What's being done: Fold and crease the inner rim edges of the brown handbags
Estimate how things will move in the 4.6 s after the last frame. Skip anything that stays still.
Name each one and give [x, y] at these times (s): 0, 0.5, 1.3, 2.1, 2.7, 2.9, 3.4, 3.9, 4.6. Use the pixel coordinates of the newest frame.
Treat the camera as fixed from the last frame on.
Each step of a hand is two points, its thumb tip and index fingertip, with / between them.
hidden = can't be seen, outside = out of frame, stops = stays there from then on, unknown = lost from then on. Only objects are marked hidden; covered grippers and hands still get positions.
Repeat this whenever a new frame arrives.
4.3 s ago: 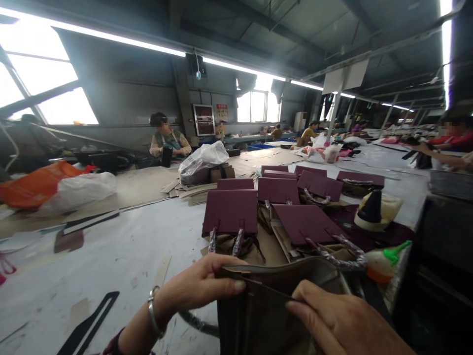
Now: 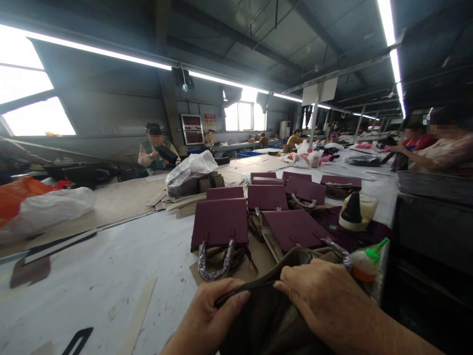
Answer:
brown fabric handbag: [269, 314] [271, 314] [275, 316] [284, 319] [304, 331] [309, 344] outside outside outside
left hand: [249, 293]/[251, 307] [252, 298]/[259, 300] [253, 292]/[258, 289] [265, 298]/[262, 298] [276, 289]/[273, 307] [282, 288]/[271, 308] [297, 306]/[284, 333] [312, 309]/[293, 316] [328, 305]/[315, 310]
right hand: [282, 280]/[290, 296] [282, 279]/[290, 296] [279, 271]/[288, 284] [276, 269]/[285, 278] outside/[329, 261] outside/[343, 279] [383, 322]/[361, 297] unknown

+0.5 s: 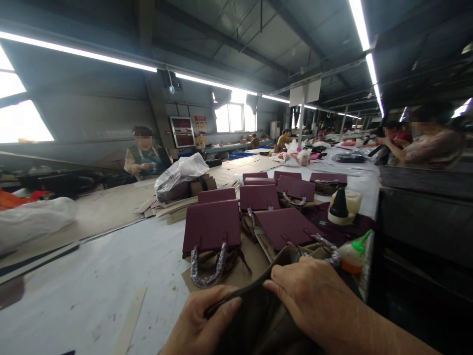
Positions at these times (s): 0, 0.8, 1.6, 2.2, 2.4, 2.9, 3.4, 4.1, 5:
brown fabric handbag: [260, 316] [265, 317] [274, 320] [292, 330] [297, 342] outside outside outside outside
left hand: [241, 301]/[249, 303] [242, 296]/[248, 291] [254, 300]/[252, 300] [264, 290]/[263, 309] [270, 288]/[260, 310] [284, 306]/[273, 334] [299, 307]/[282, 316] [314, 301]/[303, 308] [289, 274]/[279, 276]
right hand: [271, 280]/[280, 296] [268, 272]/[277, 284] [265, 269]/[274, 278] outside/[315, 257] [352, 353]/[329, 274] [364, 312]/[345, 290] unknown

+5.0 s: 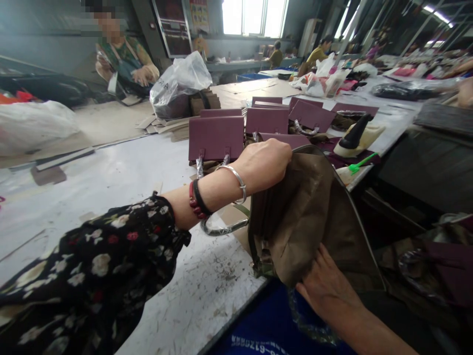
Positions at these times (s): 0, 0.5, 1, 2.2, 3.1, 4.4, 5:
brown fabric handbag: [307, 219] [306, 216] [294, 208] [247, 187] [240, 184] [256, 174] [284, 185]
left hand: [289, 160]/[278, 166] [299, 163]/[289, 169] [284, 158]/[270, 166] [215, 156]/[207, 170] [230, 158]/[217, 173] [240, 156]/[227, 172] [267, 146]/[250, 159]
right hand: [290, 279]/[289, 255] [287, 256]/[276, 242] [272, 238]/[267, 232] [285, 180]/[276, 189] [266, 149]/[268, 152] [285, 153]/[289, 153] [335, 187]/[340, 189]

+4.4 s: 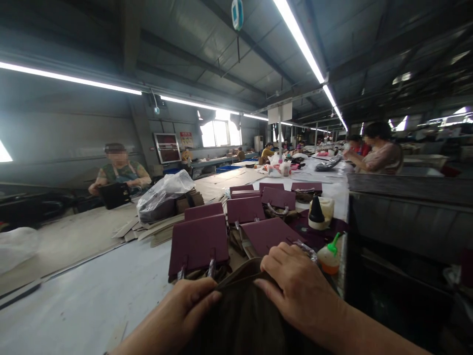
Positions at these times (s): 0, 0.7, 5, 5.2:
brown fabric handbag: [240, 314] [271, 321] hidden [332, 317]
left hand: [222, 293]/[211, 314] [244, 278]/[232, 291] unknown
right hand: [262, 277]/[265, 277] [318, 306]/[323, 308] unknown

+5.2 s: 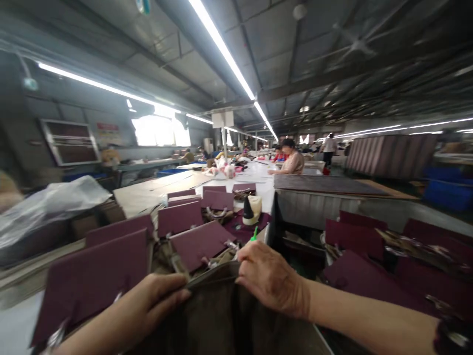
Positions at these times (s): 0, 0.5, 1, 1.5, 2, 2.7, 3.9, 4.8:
brown fabric handbag: [222, 318] [205, 319] [183, 333] [173, 343] outside [196, 329] [206, 315] [206, 318]
right hand: [238, 280]/[242, 278] [234, 266]/[231, 266] [219, 297]/[228, 297] [222, 290]/[220, 296] [222, 291]/[224, 298] [232, 275]/[240, 282] [233, 269]/[238, 278] [231, 268]/[237, 277]

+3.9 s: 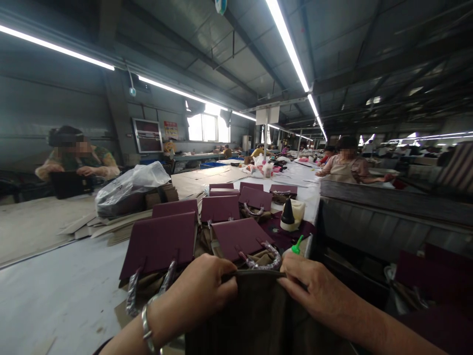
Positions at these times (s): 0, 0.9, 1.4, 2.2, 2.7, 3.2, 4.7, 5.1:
brown fabric handbag: [255, 316] [254, 318] [248, 314] outside [260, 322] [243, 317] [233, 318] [238, 320]
left hand: [234, 281]/[231, 296] [238, 287]/[243, 282] [245, 272]/[245, 276] [267, 274]/[266, 277] [263, 274]/[261, 281] [239, 287]/[246, 281] [219, 284]/[222, 289] [223, 289]/[227, 297]
right hand: [283, 277]/[291, 290] [282, 276]/[289, 289] [287, 290]/[301, 300] [306, 290]/[315, 287] [279, 285]/[285, 285] [266, 272]/[269, 280] [263, 283]/[256, 292] [261, 307]/[265, 319]

